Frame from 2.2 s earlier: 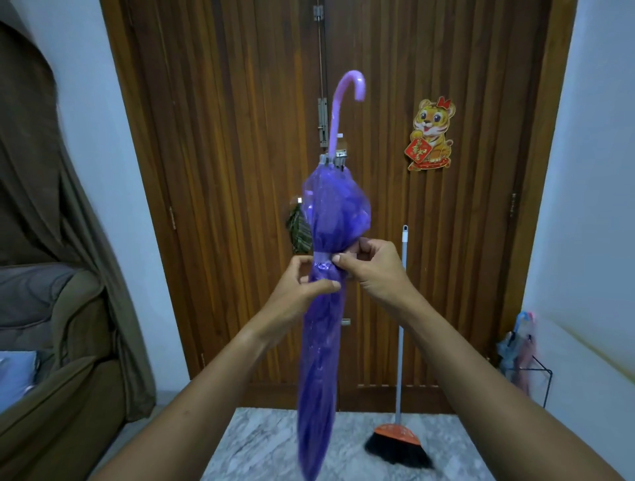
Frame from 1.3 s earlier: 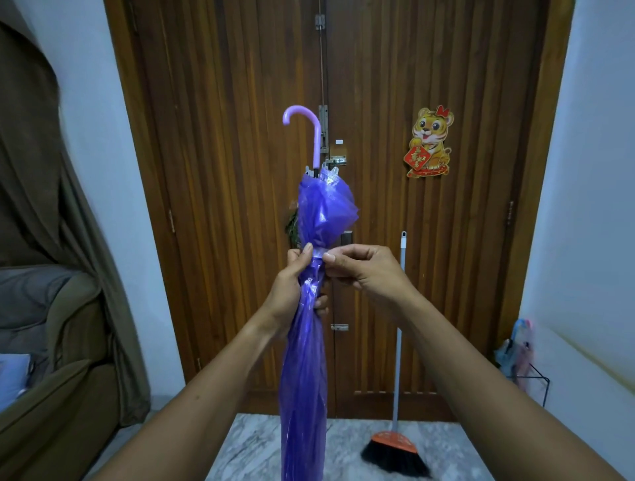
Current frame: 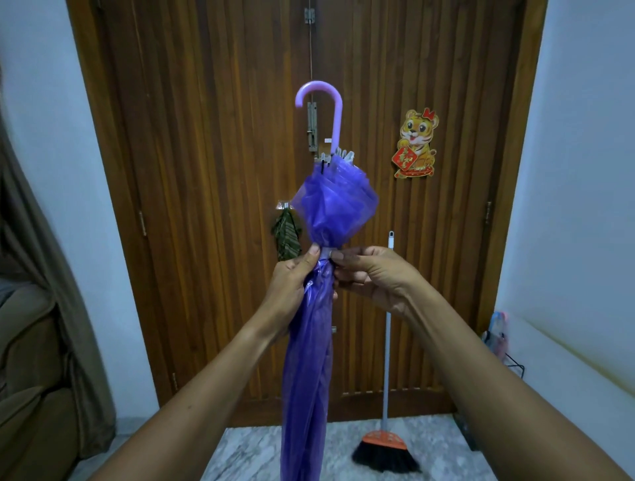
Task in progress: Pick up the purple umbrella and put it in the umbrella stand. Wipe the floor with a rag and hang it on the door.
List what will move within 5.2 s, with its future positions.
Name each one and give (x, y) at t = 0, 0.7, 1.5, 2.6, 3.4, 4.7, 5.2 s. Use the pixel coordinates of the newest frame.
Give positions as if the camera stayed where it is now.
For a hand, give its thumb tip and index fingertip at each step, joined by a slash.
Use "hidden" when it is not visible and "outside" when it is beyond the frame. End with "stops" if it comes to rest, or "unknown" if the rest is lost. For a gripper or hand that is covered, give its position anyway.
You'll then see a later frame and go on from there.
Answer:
purple umbrella: (316, 293) (405, 281) (509, 263) (496, 354) stops
left hand: (319, 246)/(336, 268) (401, 263)/(410, 258) (501, 264)/(507, 257) (491, 351)/(492, 349) (490, 343)/(492, 342) (337, 225)/(330, 219) (303, 209)/(298, 202)
right hand: (330, 259)/(330, 257) (410, 269)/(410, 266) (509, 262)/(511, 255) (499, 360)/(497, 354) (506, 346)/(514, 347) (353, 228)/(350, 223) (315, 211)/(314, 208)

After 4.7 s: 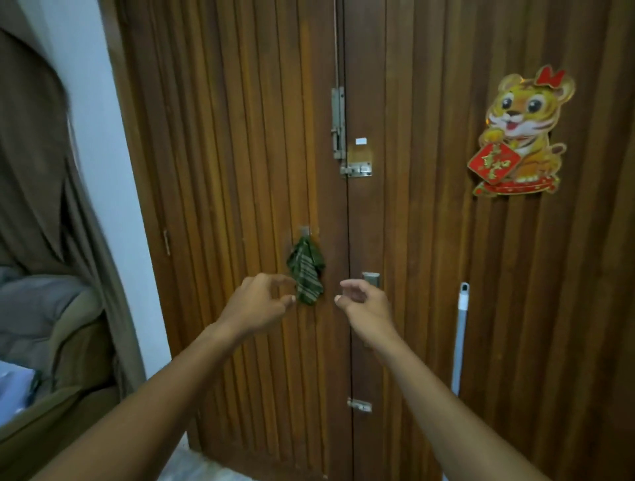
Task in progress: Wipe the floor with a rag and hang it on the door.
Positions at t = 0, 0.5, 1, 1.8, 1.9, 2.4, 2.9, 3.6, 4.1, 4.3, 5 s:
green striped rag: (307, 270) (307, 270) (305, 271) (310, 256) (311, 257) (372, 333) outside outside outside outside outside
left hand: (297, 293)/(293, 276) (278, 249)/(279, 237) (292, 246)/(294, 241) (286, 224)/(283, 222) (291, 223)/(290, 220) (346, 291)/(347, 299) (480, 457)/(511, 462) outside outside outside outside
right hand: (337, 296)/(337, 285) (299, 252)/(302, 246) (302, 242)/(306, 237) (303, 232)/(306, 234) (301, 229)/(309, 231) (350, 289)/(352, 300) (508, 455)/(523, 477) outside outside outside outside

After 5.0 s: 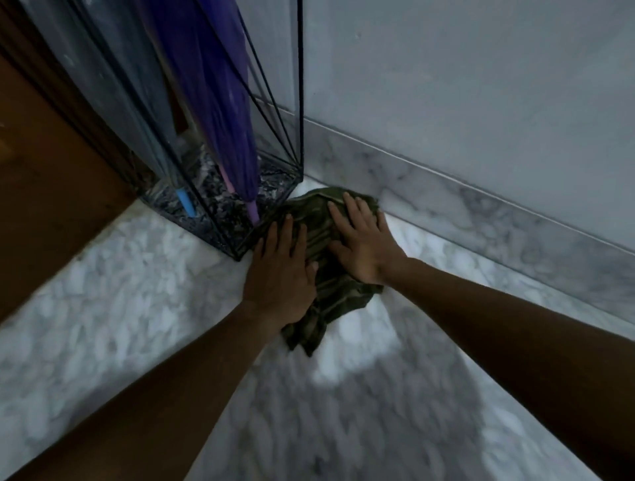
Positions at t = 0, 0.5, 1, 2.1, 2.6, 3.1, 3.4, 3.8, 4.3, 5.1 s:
green striped rag: (322, 263) (307, 289) (337, 296) (263, 389) (156, 363) (104, 323) (101, 323) (112, 360) (197, 383) (336, 270)
left hand: (312, 260)/(301, 221) (288, 297)/(268, 262) (333, 301)/(315, 254) (239, 440)/(245, 340) (133, 404)/(130, 314) (98, 362)/(64, 297) (100, 367)/(56, 298) (123, 422)/(78, 330) (202, 457)/(175, 323) (342, 320)/(326, 224)
right hand: (329, 240)/(332, 203) (297, 246)/(283, 214) (355, 278)/(352, 230) (289, 422)/(280, 309) (175, 384)/(178, 286) (120, 336)/(111, 243) (117, 326)/(101, 239) (129, 366)/(110, 281) (224, 392)/(188, 307) (342, 267)/(336, 209)

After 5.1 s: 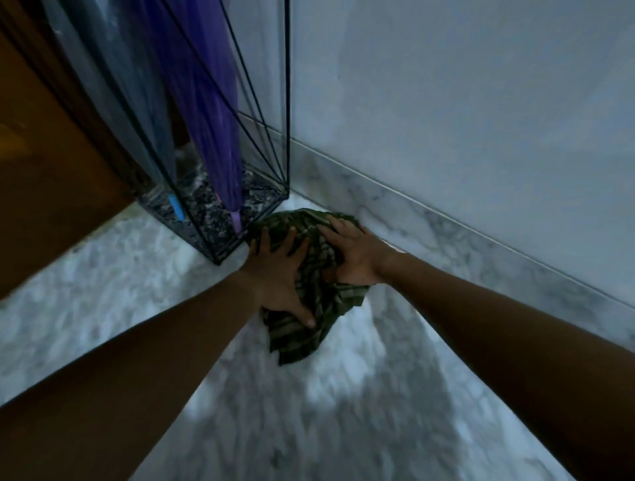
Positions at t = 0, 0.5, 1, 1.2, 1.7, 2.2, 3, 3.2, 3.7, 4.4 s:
green striped rag: (313, 278) (389, 319) (295, 410) (187, 429) (30, 384) (269, 392) hidden hidden hidden hidden
left hand: (314, 324)/(308, 236) (392, 366)/(383, 281) (269, 479)/(288, 348) outside/(178, 359) (56, 445)/(3, 357) (266, 462)/(269, 351) unknown
right hand: (318, 275)/(318, 222) (402, 323)/(416, 269) (317, 461)/(313, 340) (217, 469)/(208, 347) (43, 405)/(54, 317) (291, 405)/(279, 325) unknown

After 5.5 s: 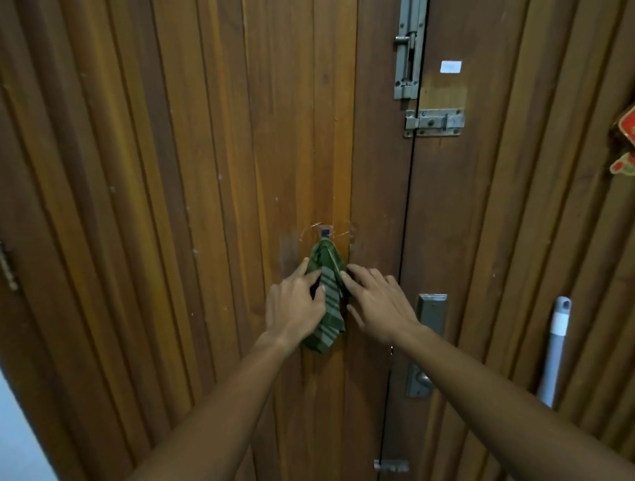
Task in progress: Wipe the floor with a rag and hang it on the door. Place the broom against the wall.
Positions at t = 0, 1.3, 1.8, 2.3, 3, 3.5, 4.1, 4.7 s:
green striped rag: (325, 295) hidden hidden (358, 304) hidden hidden hidden hidden
broom with grey handle and orange head: (548, 392) (594, 447) (583, 447) outside outside hidden hidden hidden
left hand: (322, 283)/(319, 268) (563, 401)/(544, 398) (550, 414)/(545, 411) (625, 469)/(616, 471) outside unknown
right hand: (348, 303)/(343, 270) (554, 364)/(568, 371) (555, 391)/(554, 388) (613, 437)/(621, 438) unknown

